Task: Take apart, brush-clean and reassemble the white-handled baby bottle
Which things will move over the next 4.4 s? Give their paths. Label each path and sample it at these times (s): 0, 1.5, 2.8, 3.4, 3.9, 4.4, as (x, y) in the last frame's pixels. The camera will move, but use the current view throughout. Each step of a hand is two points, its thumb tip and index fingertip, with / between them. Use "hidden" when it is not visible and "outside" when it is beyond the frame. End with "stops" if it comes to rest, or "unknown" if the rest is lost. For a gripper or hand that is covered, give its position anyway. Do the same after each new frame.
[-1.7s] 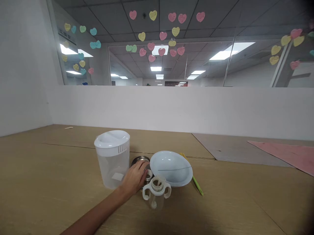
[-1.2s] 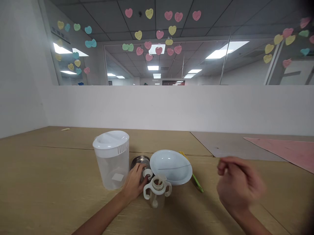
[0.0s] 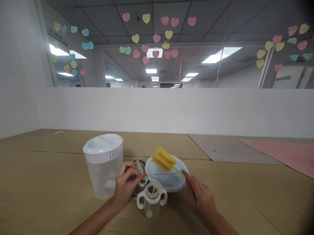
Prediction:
white screw collar ring: (143, 181) (144, 179) (140, 175) (138, 175) (135, 185) hidden
yellow sponge brush with green handle: (174, 168) (189, 166) (185, 165) stops
left hand: (143, 174)/(138, 178) (134, 185)/(144, 184) (141, 174)/(136, 179) (140, 170)/(135, 178) (133, 176)/(133, 179) unknown
right hand: (188, 182)/(182, 171) (196, 181)/(193, 169) (192, 177)/(189, 172) (190, 177)/(187, 172) (190, 178)/(187, 172) (189, 181)/(186, 179)

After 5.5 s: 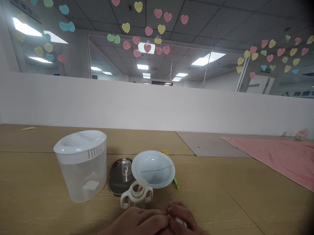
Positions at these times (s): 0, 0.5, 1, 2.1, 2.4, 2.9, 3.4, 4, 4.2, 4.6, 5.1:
white-handled baby bottle: (137, 198) (137, 198) (138, 198) (143, 199) (143, 199) (143, 199) (144, 200) (142, 199) (140, 198) (144, 201) (145, 201)
white screw collar ring: hidden hidden (172, 216) (142, 189) (143, 189) (143, 189) (144, 189) (143, 188) (143, 187) (145, 188) (146, 190)
translucent bottle nipple: hidden hidden (160, 202) (144, 180) (145, 180) (145, 179) (145, 178) (145, 182) (144, 182) (146, 182) (147, 184)

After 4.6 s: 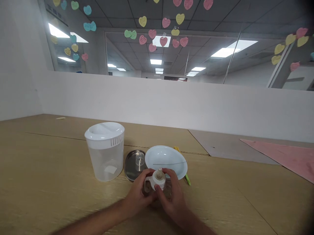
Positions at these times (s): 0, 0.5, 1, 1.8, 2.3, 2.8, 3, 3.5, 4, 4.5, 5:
clear bottle cap: (140, 161) (140, 161) hidden hidden (138, 166) (137, 157) (159, 177) (159, 174) stops
left hand: (158, 192)/(156, 174) (159, 194)/(154, 173) (142, 168)/(145, 161) (141, 173)/(144, 161) (140, 170)/(143, 160) (136, 163)/(132, 153) (156, 185)/(156, 172) (155, 184)/(149, 163) (156, 185)/(156, 166) (154, 185)/(153, 166) (155, 186)/(157, 169)
right hand: (158, 185)/(161, 172) (158, 187)/(161, 172) (158, 192)/(161, 176) (156, 192)/(160, 175) (156, 192)/(160, 174) (154, 193)/(161, 175) (156, 190)/(166, 172) (162, 190)/(163, 172) (164, 188)/(167, 172) stops

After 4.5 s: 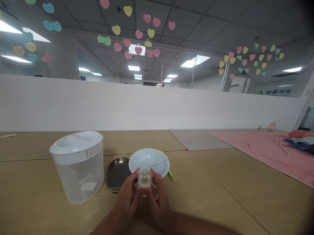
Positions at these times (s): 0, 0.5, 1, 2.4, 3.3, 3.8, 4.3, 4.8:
white screw collar ring: (145, 183) (146, 182) (147, 184) (149, 182) (152, 181) (151, 183) (152, 182) (159, 174)
translucent bottle nipple: (145, 177) (146, 176) (147, 177) (149, 176) (152, 176) (152, 178) (152, 177) (161, 167)
clear bottle cap: (145, 176) (146, 176) (147, 176) (159, 171) (146, 166) stops
left hand: (140, 188)/(138, 170) (141, 189)/(142, 171) (147, 204)/(143, 177) (147, 200)/(145, 170) (146, 204)/(151, 192) (152, 209)/(151, 195) (152, 209)/(152, 192) (151, 207)/(153, 192)
right hand: (150, 189)/(152, 173) (149, 188)/(151, 172) (148, 185)/(149, 173) (165, 171)/(162, 165) (151, 189)/(153, 176) (161, 184)/(153, 175) (164, 174)/(165, 159) (156, 181)/(156, 165)

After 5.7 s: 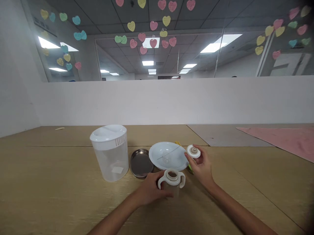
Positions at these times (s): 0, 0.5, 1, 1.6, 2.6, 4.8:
white screw collar ring: (193, 152) (193, 157) (185, 159) (187, 160) (186, 159) (187, 158)
translucent bottle nipple: (194, 151) (194, 159) (185, 159) (188, 160) (187, 157) hidden
right hand: (187, 155)/(192, 147) (187, 161)/(193, 154) (182, 164)/(183, 154) (182, 163)/(185, 157) (182, 161)/(186, 156) (190, 163)/(181, 160)

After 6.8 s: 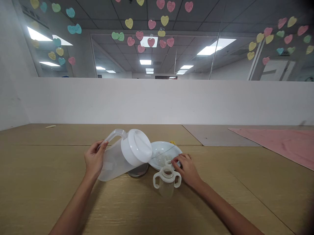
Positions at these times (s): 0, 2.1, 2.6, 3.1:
white screw collar ring: (174, 162) (167, 163) stops
yellow sponge brush with green handle: (175, 144) (175, 144) (175, 144) (189, 150)
translucent pitcher with white lid: (125, 155) hidden hidden (103, 151)
right hand: (173, 161)/(173, 164) (181, 162)/(181, 161) (179, 164)/(180, 161) (188, 157)/(186, 157)

